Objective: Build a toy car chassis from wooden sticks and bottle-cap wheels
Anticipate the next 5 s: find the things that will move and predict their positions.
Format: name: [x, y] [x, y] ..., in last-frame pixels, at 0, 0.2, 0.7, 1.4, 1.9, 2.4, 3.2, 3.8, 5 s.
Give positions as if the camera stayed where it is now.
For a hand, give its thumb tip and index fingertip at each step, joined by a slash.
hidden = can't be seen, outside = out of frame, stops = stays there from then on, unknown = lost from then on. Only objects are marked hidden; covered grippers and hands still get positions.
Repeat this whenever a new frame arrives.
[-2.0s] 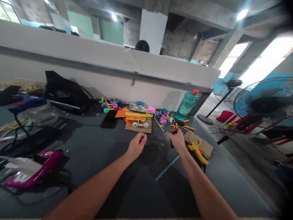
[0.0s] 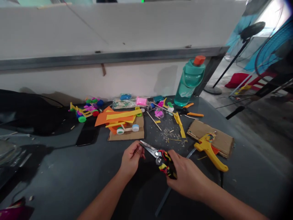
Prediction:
right hand: [171, 176]/[167, 162] [170, 175]/[168, 163] [170, 176]/[167, 163] [171, 178]/[169, 166] [173, 178]/[171, 167] [173, 175]/[172, 164] [173, 180]/[170, 168] stops

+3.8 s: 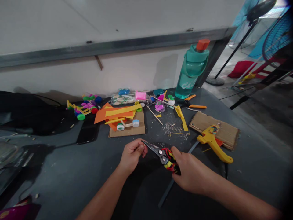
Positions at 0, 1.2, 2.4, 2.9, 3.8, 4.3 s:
left hand: [146, 144]/[146, 151] [145, 144]/[146, 149] [146, 145]/[146, 147] [144, 145]/[145, 148] [144, 145]/[145, 143] [144, 144]/[145, 144]

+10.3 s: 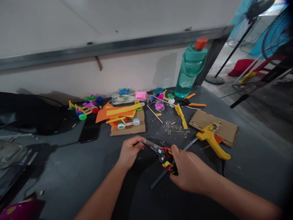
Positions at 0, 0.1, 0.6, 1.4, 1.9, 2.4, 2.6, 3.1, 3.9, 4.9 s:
black and yellow snips: [166, 158] [166, 158] [165, 157] [165, 157] [165, 159] [174, 139] [173, 139] [171, 135] [163, 133] [160, 133]
short wooden stick: [141, 141] [142, 141] [142, 141] [141, 141] [141, 142] [144, 140] [143, 139] [142, 137] [149, 141] [162, 149]
left hand: [145, 143]/[146, 143] [145, 143]/[146, 143] [145, 142]/[146, 142] [145, 142]/[146, 143] [145, 143]/[146, 144] [146, 140]/[148, 140] [144, 139]/[147, 136] [142, 135]/[144, 139] [148, 141]/[148, 144] [153, 146]/[154, 156]
right hand: [174, 170]/[173, 160] [175, 170]/[174, 160] [173, 168]/[172, 159] [173, 167]/[172, 158] [173, 171]/[172, 160] [172, 150]/[178, 140] [174, 143]/[180, 137] [180, 139]/[178, 136] [172, 152]/[165, 135] [170, 148]/[168, 149]

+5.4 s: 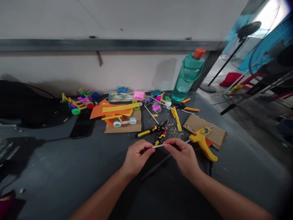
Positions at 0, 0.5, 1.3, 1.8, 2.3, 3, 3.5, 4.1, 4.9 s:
black and yellow snips: [156, 133] [156, 133] [162, 137] [168, 143] [176, 136] [176, 138] [163, 155] [159, 157] [159, 157]
short wooden stick: [158, 146] [147, 145] [149, 146] [156, 159] [143, 143] [142, 137] [137, 136] [134, 137] [134, 137]
left hand: [154, 148]/[154, 150] [146, 142]/[149, 147] [152, 142]/[151, 150] [159, 154]/[158, 161] [144, 138]/[147, 144] [143, 138]/[145, 141] [137, 137]/[140, 139] [137, 137]/[139, 143] [137, 138]/[139, 145]
right hand: [165, 145]/[164, 145] [160, 150]/[161, 155] [165, 149]/[167, 138] [169, 141]/[169, 148] [179, 145]/[175, 140] [178, 153]/[172, 138] [168, 174]/[158, 150] [167, 173]/[158, 150] [167, 174]/[159, 156]

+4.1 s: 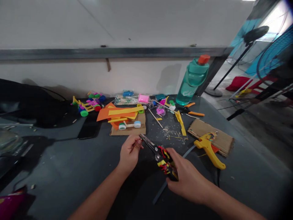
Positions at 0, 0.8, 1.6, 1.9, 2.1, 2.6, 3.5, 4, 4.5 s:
right hand: [171, 178]/[162, 154] [171, 178]/[164, 160] [172, 178]/[166, 162] [170, 177]/[165, 159] [170, 178]/[165, 160] [169, 172]/[166, 155] [170, 176]/[166, 159] [173, 178]/[168, 164] [171, 177]/[167, 162]

